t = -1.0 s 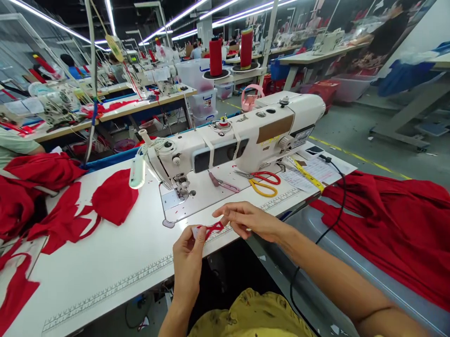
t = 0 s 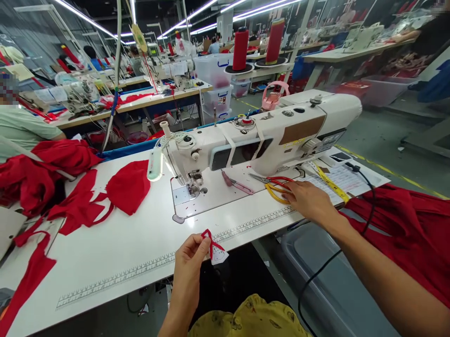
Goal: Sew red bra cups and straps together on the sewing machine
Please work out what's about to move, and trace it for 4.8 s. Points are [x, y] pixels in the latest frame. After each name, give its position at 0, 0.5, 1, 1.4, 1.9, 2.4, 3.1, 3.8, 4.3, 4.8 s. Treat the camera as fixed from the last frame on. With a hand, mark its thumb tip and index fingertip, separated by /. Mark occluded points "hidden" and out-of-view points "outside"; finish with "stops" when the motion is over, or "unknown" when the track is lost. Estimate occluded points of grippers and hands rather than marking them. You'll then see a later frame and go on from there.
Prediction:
red strap loop on white label: [214, 248] [215, 248] [222, 249] [224, 249] [240, 267] [226, 253] [203, 241] [211, 243] [195, 228] [209, 219]
scissors with red and yellow handles: [276, 197] [272, 214] [246, 252] [248, 253] [256, 239] [255, 231] [266, 254] [267, 258] [289, 192] [285, 188]
left hand: [208, 235]/[205, 249] [208, 236]/[204, 250] [215, 237]/[210, 250] [217, 236]/[213, 249] [241, 245]/[233, 255] [238, 248]/[232, 258] [210, 236]/[210, 234] [219, 237]/[218, 236] [197, 230]/[201, 229] [203, 226]/[215, 222]

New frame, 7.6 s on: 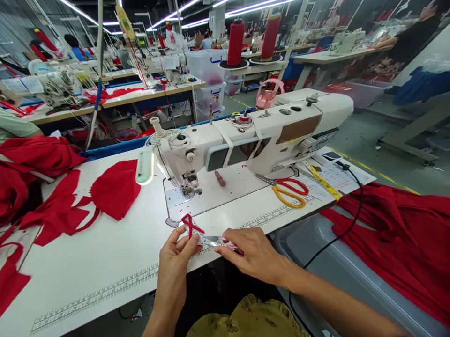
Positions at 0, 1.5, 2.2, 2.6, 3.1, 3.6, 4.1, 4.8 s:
red strap loop on white label: [192, 229] [197, 233] [197, 233] [195, 232] [198, 234] [199, 236] [201, 236] [209, 238]
pink thread snips: [219, 242] [226, 241] [226, 240] [230, 242] [228, 242] [229, 243] [230, 242] [227, 236]
left hand: [200, 231]/[191, 225] [207, 235]/[198, 231] [207, 236]/[201, 232] [206, 235]/[200, 233] [208, 236]/[203, 233] [209, 238]/[205, 236] [212, 239]/[203, 238] [220, 241]/[211, 235]
right hand: [218, 247]/[224, 244] [219, 241]/[230, 250] [220, 242]/[228, 246] [223, 242]/[234, 250] [221, 241]/[234, 251] [222, 242]/[235, 251] [222, 244]/[236, 250] [219, 241]/[223, 245]

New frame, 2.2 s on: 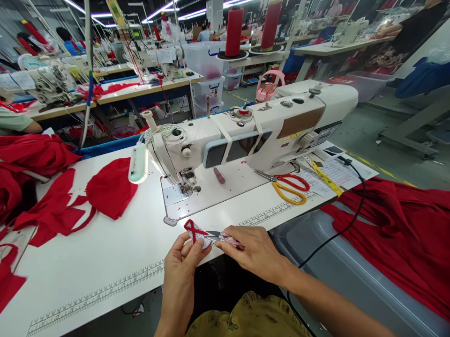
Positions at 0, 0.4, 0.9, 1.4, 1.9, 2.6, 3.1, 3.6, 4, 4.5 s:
red strap loop on white label: [195, 232] [193, 231] [196, 233] [197, 235] [199, 235] [207, 237] [222, 231] [217, 231] [214, 227] [209, 229]
pink thread snips: [225, 239] [228, 241] [228, 240] [229, 241] [230, 239] [228, 235] [234, 221] [236, 248] stops
left hand: [205, 235]/[199, 231] [204, 234]/[198, 232] [206, 235]/[202, 231] [208, 238]/[203, 235] [210, 238]/[201, 237] [219, 241]/[210, 234] [221, 244]/[220, 246] [216, 241]/[214, 243] stops
right hand: [219, 241]/[227, 244] [222, 241]/[233, 248] [220, 240]/[233, 249] [221, 241]/[234, 249] [221, 243]/[236, 249] [218, 239]/[222, 244] [220, 227]/[234, 233] [229, 251]/[235, 247] [228, 248]/[235, 253] [227, 248]/[232, 251]

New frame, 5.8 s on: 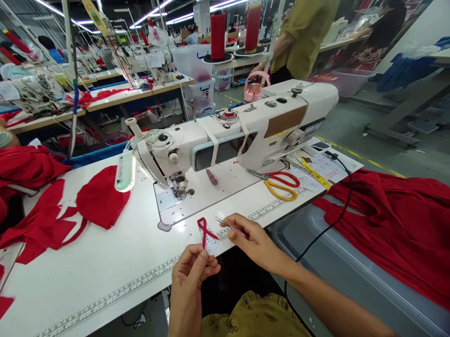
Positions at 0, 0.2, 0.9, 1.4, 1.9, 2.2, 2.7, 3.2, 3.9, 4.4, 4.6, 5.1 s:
red strap loop on white label: [207, 235] [215, 242] [183, 231] [182, 232] [180, 232] [177, 236] [184, 240] [186, 241] [207, 233] [204, 229] [206, 230] [207, 231]
scissors with red and yellow handles: [277, 183] [277, 183] [277, 183] [271, 183] [237, 258] [228, 257] [228, 256] [236, 253] [248, 225] [246, 274] stops
pink thread snips: [229, 226] [225, 226] [207, 200] [212, 199] stops
left hand: [207, 249]/[207, 254] [212, 251]/[212, 256] [188, 231]/[183, 235] [186, 228]/[185, 234] [189, 228]/[185, 229] [186, 234]/[183, 234] [192, 238]/[189, 238] [196, 240]/[192, 245] [211, 244]/[209, 243] [202, 242]/[207, 240] [205, 243]/[209, 242] [209, 245]/[214, 244]
right hand: [224, 230]/[226, 236] [212, 232]/[225, 239] [216, 199]/[214, 190] [280, 185]/[278, 183] [233, 262]/[241, 246] [223, 259]/[230, 247] [222, 260]/[229, 253] [225, 258]/[244, 257] [224, 235]/[236, 230] [236, 278]/[244, 291] [236, 268]/[244, 293] [233, 266]/[245, 296]

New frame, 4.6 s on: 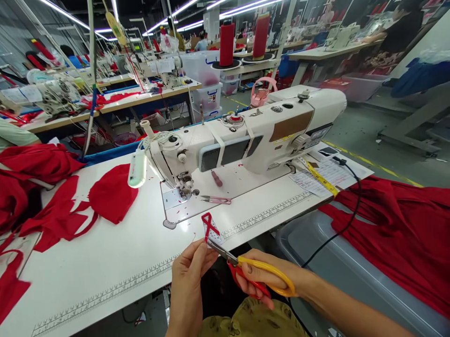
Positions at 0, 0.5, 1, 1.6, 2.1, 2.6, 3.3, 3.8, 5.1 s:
red strap loop on white label: [210, 227] [212, 229] [212, 229] [172, 214] [130, 204] [162, 215] [178, 201] [180, 204] [183, 208]
scissors with red and yellow handles: [247, 270] [245, 272] [243, 277] [270, 214] [283, 185] stops
left hand: [209, 240]/[213, 240] [213, 242]/[217, 242] [212, 244]/[215, 241] [170, 221]/[169, 226] [131, 215]/[128, 216] [159, 222]/[156, 223] [172, 210]/[181, 201] stops
right hand: [239, 265]/[246, 291] [236, 263]/[247, 294] [232, 278]/[247, 297] unknown

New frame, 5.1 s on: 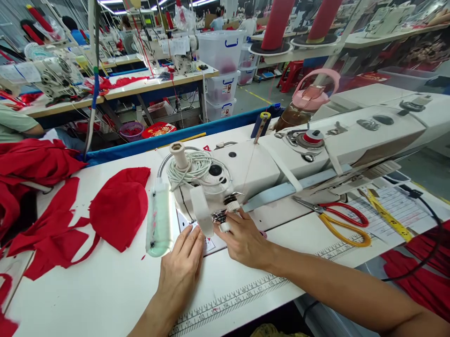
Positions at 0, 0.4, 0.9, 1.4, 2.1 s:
red strap loop on white label: [207, 242] [207, 241] [202, 234] stops
right hand: [228, 232]/[218, 233] [226, 234]/[215, 234] [209, 233]/[211, 236] [213, 229]/[212, 229] [218, 232]/[212, 231]

